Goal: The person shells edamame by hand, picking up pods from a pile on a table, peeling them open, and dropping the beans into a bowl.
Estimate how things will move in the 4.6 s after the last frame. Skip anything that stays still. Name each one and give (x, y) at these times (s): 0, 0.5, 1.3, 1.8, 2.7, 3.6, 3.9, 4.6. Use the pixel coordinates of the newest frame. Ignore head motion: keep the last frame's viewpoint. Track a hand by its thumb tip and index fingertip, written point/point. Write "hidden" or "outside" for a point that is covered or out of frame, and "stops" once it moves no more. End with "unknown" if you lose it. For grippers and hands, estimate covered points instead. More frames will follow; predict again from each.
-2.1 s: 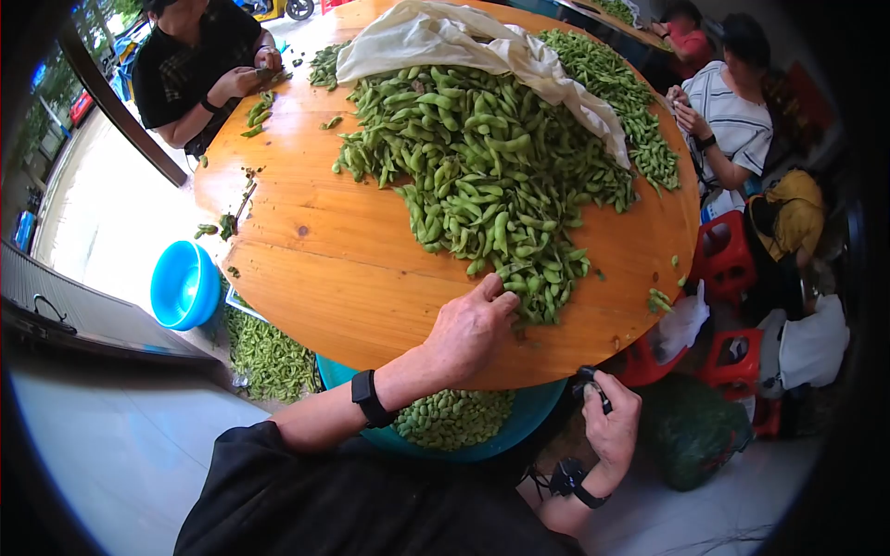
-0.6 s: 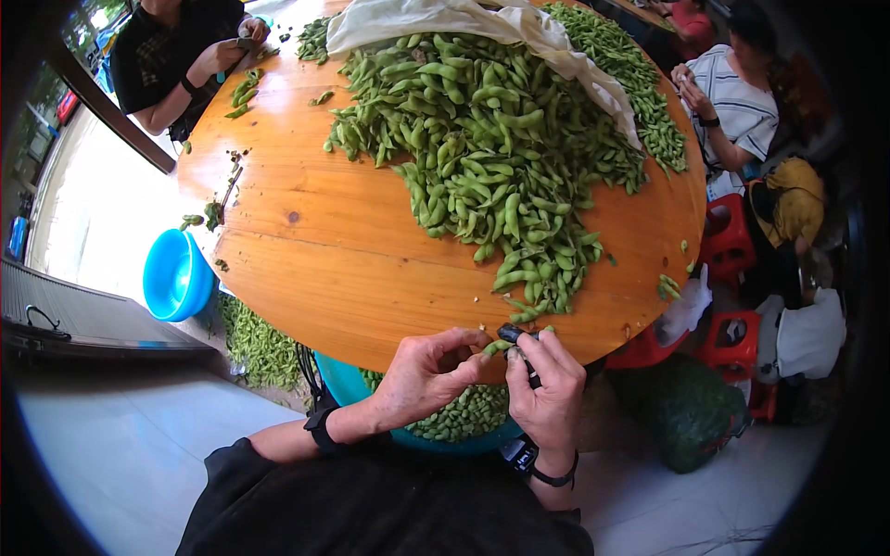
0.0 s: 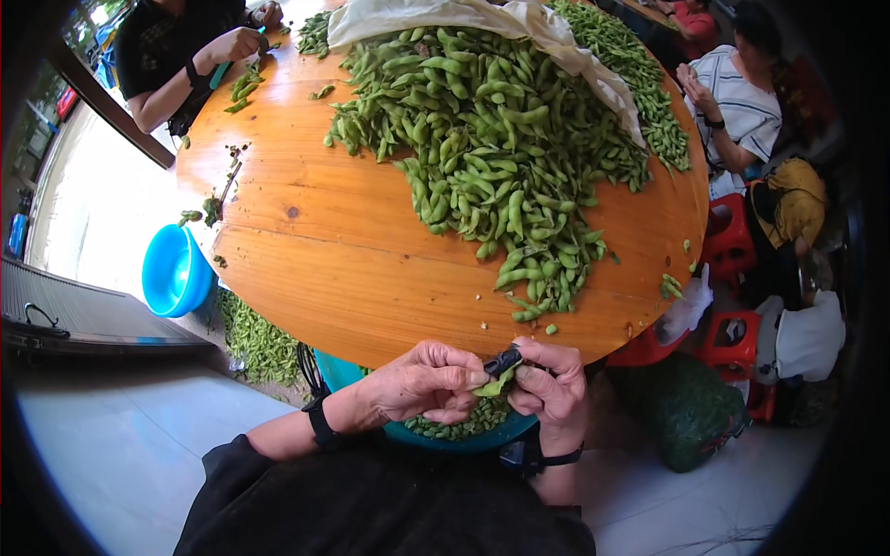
small black pod-shelling tool: (506, 361) (508, 351) (500, 344) (501, 342) (486, 335) (495, 357) (514, 350) (516, 349)
green edamame pod: (494, 384) (481, 348) (467, 339) (464, 350) (462, 348) (467, 370) (487, 373) (484, 334)
left hand: (472, 369)/(486, 380) (488, 368)/(481, 347) (474, 349)/(472, 337) (477, 369)/(476, 348) (463, 329)/(466, 317) (457, 373)/(463, 351) (460, 395)/(467, 381) (471, 355)/(466, 351)
right hand: (520, 371)/(514, 355) (503, 362)/(503, 353) (492, 351)/(488, 340) (481, 354)/(487, 334) (474, 343)/(481, 327) (478, 366)/(489, 352) (498, 374)/(505, 340) (526, 355)/(516, 336)

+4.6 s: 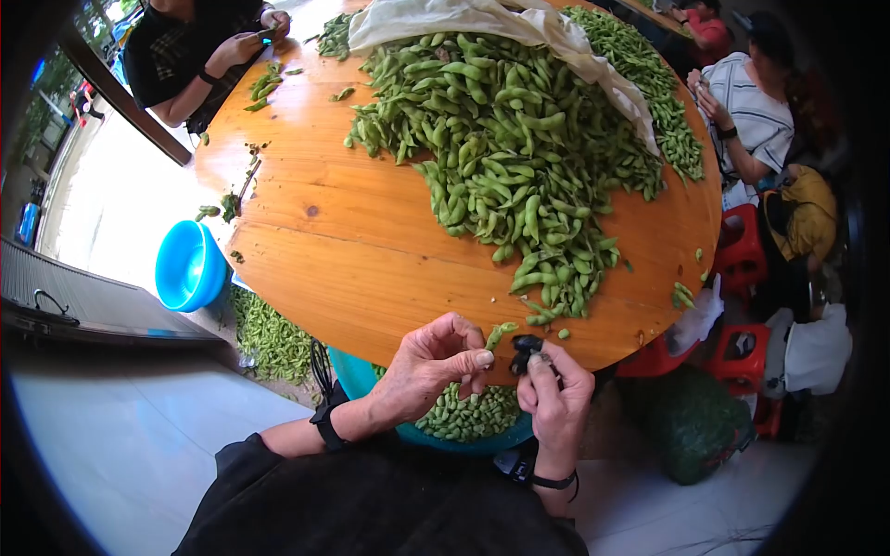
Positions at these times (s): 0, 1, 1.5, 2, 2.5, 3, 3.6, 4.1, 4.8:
small black pod-shelling tool: (528, 352) (512, 359) (495, 358) (518, 379) (516, 377) (517, 373) (528, 366) (619, 406) (545, 374)
green edamame pod: (498, 335) (500, 348) (503, 361) (504, 356) (488, 353) (490, 352) (500, 351) (488, 356) (489, 360)
left hand: (485, 356)/(479, 352) (488, 363)/(477, 360) (485, 370)/(473, 359) (498, 370)/(493, 342) (501, 369)/(500, 356) (487, 366)/(493, 361) (479, 346)/(509, 339) (481, 356)/(499, 356) (481, 368)/(502, 342)
right hand: (539, 358)/(529, 339) (504, 365)/(496, 351) (507, 374)/(501, 355) (501, 373)/(502, 357) (495, 380)/(489, 373) (506, 379)/(507, 361) (516, 373)/(525, 359) (613, 400)/(618, 389) (521, 391)/(538, 363)

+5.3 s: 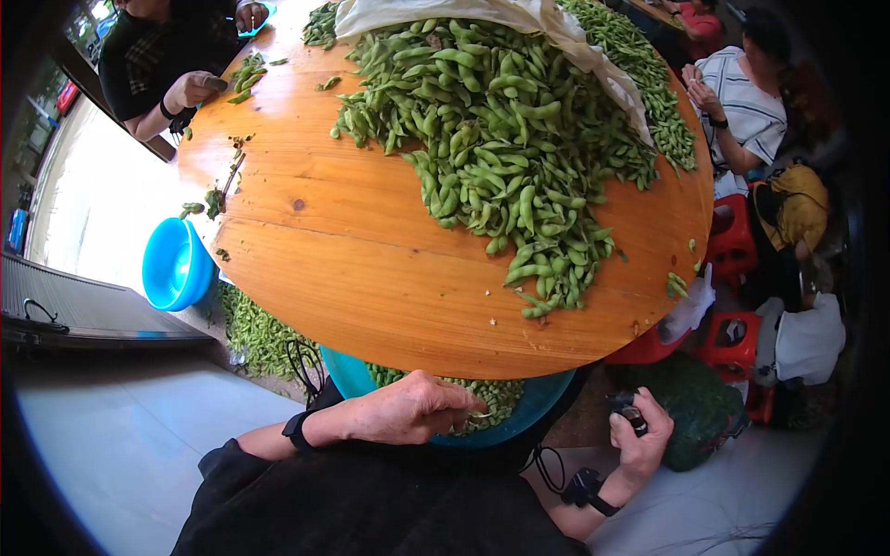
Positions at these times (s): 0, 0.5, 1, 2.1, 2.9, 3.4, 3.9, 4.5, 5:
small black pod-shelling tool: (626, 409) (578, 397) (610, 364) (510, 350) (507, 355) (496, 337) (586, 399) (567, 348) (516, 328)
green edamame pod: hidden hidden hidden (512, 360) (497, 347) (485, 337) (569, 400) hidden hidden
green edamame pod: hidden hidden hidden (542, 309) (542, 309) (542, 309) (542, 309) (551, 324) (521, 322)
left hand: (464, 417)/(487, 403) (469, 440)/(498, 413) (517, 303)/(538, 285) (496, 364)/(498, 340) (491, 352)/(509, 340) (473, 338)/(503, 324) (506, 404)/(521, 393) (535, 343)/(532, 328) (499, 343)/(498, 336)
right hand: (609, 422)/(620, 402) (561, 402)/(576, 389) (606, 369)/(610, 355) (525, 365)/(516, 345) (503, 361)/(504, 345) (477, 352)/(493, 331) (579, 410)/(579, 394) (563, 359)/(559, 339) (530, 337)/(514, 333)

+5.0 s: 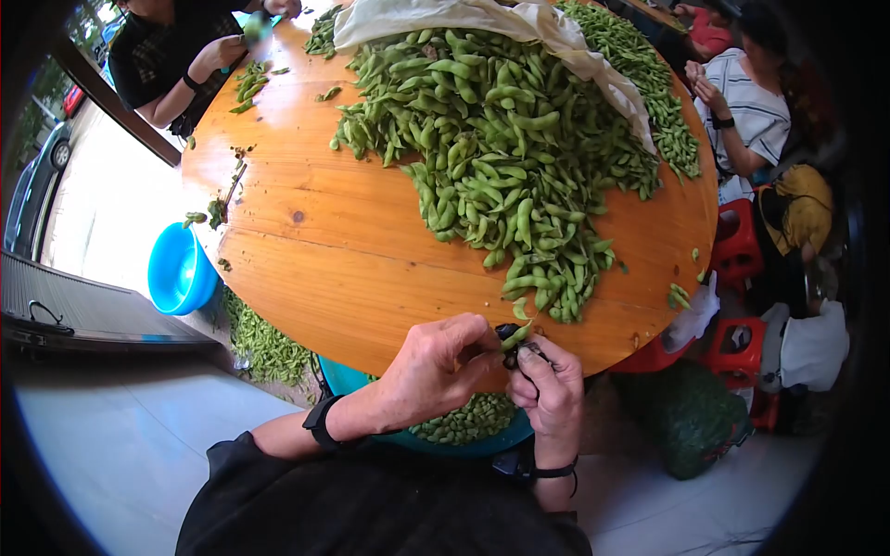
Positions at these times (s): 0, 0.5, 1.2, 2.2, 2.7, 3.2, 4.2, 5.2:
small black pod-shelling tool: (512, 342) (493, 350) (499, 361) (510, 347) (544, 344) (539, 409) (516, 371) (513, 370)
green edamame pod: (516, 336) (497, 360) (475, 359) (489, 343) (537, 347) (520, 426) hidden hidden
green edamame pod: (520, 309) (520, 309) (520, 309) (520, 309) (513, 356) (503, 404) (507, 373) (511, 373)
left hand: (493, 357)/(492, 351) (477, 371)/(475, 362) (470, 348)/(474, 358) (472, 343)/(477, 359) (441, 321)/(492, 338) (475, 358)/(511, 363) (497, 385)/(490, 386) (497, 382)/(490, 387)
right hand: (525, 352)/(510, 347) (508, 364)/(494, 349) (490, 366)/(489, 353) (499, 352)/(498, 342) (544, 353)/(536, 337) (539, 428)/(538, 408) (520, 388)/(511, 373) (525, 385)/(509, 370)

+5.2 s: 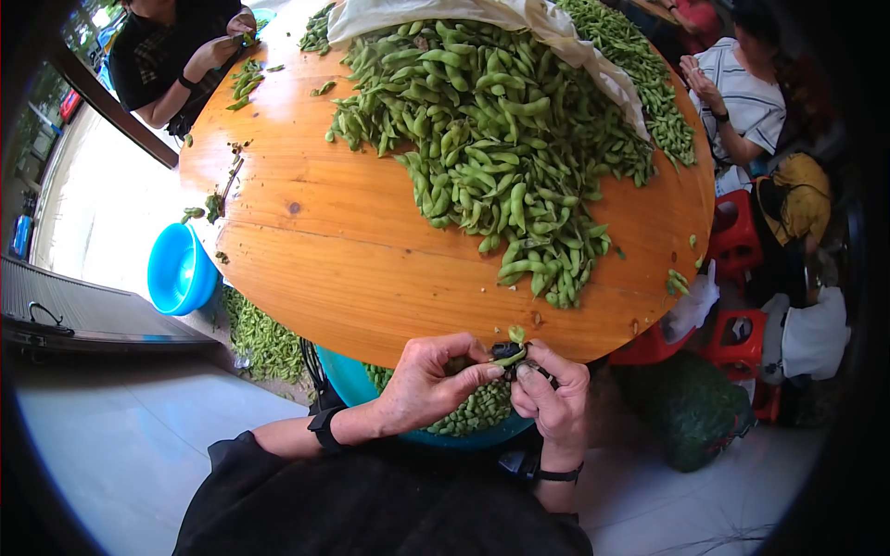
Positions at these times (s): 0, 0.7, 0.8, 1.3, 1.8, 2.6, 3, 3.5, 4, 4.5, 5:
small black pod-shelling tool: (510, 354) (500, 355) (501, 357) (492, 353) (538, 361) (569, 327) (508, 315) (501, 331) (505, 357) (503, 351) (516, 326)
green edamame pod: (509, 359) (490, 356) (491, 353) (473, 348) (527, 366) hidden hidden hidden hidden hidden hidden
green edamame pod: hidden hidden hidden hidden hidden hidden (508, 308) (502, 342) (476, 361) (478, 330) (490, 330)
left hand: (494, 367)/(487, 373) (491, 374)/(472, 384) (485, 359)/(467, 388) (467, 351)/(481, 362) (466, 417)/(481, 419) (520, 299)/(517, 283) (487, 319)/(482, 321) (475, 331)/(479, 352) (486, 333)/(479, 336) (482, 339)/(470, 333) (463, 309)/(484, 309)
right hand: (523, 370)/(506, 354) (500, 369)/(493, 360) (500, 368)/(493, 359) (486, 366)/(488, 347) (538, 376)/(532, 366) (564, 337)/(561, 314) (516, 326)/(499, 311) (517, 349)/(512, 316) (493, 361)/(484, 356) (488, 349)/(488, 336) (509, 335)/(513, 319)

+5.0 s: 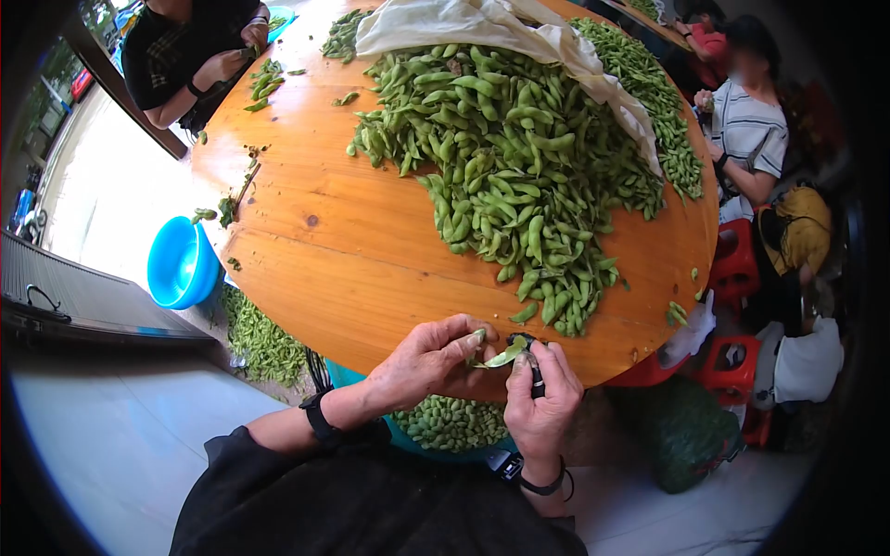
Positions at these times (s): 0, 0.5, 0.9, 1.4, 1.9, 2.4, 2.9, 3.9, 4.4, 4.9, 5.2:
small black pod-shelling tool: (527, 353) (517, 355) (538, 349) (509, 357) (615, 440) (518, 374) (525, 380) (529, 382) (624, 430) (586, 366) (565, 345)
green edamame pod: (502, 356) (497, 353) (509, 354) (495, 354) (467, 385) (484, 381) (493, 393) (492, 391) (554, 465) hidden hidden
green edamame pod: (524, 314) (524, 314) (524, 314) (524, 314) (524, 314) (524, 314) (524, 314) (524, 314) (524, 314) (522, 308) (539, 356)
left hand: (479, 335)/(497, 334) (493, 361)/(496, 359) (482, 355)/(492, 348) (480, 341)/(483, 347) (466, 353)/(498, 375) (471, 366)/(508, 345) (484, 395)/(487, 390) (484, 389)/(498, 388) (488, 410)/(503, 402) (514, 316)/(518, 300) (535, 361)/(538, 356)
right hand: (520, 361)/(525, 346) (504, 364)/(518, 351) (531, 357)/(530, 347) (489, 364)/(504, 355) (602, 450)/(609, 435) (495, 390)/(517, 363) (512, 390)/(523, 369) (517, 390)/(528, 369) (612, 443)/(620, 425) (582, 376)/(582, 358) (549, 352)/(554, 338)

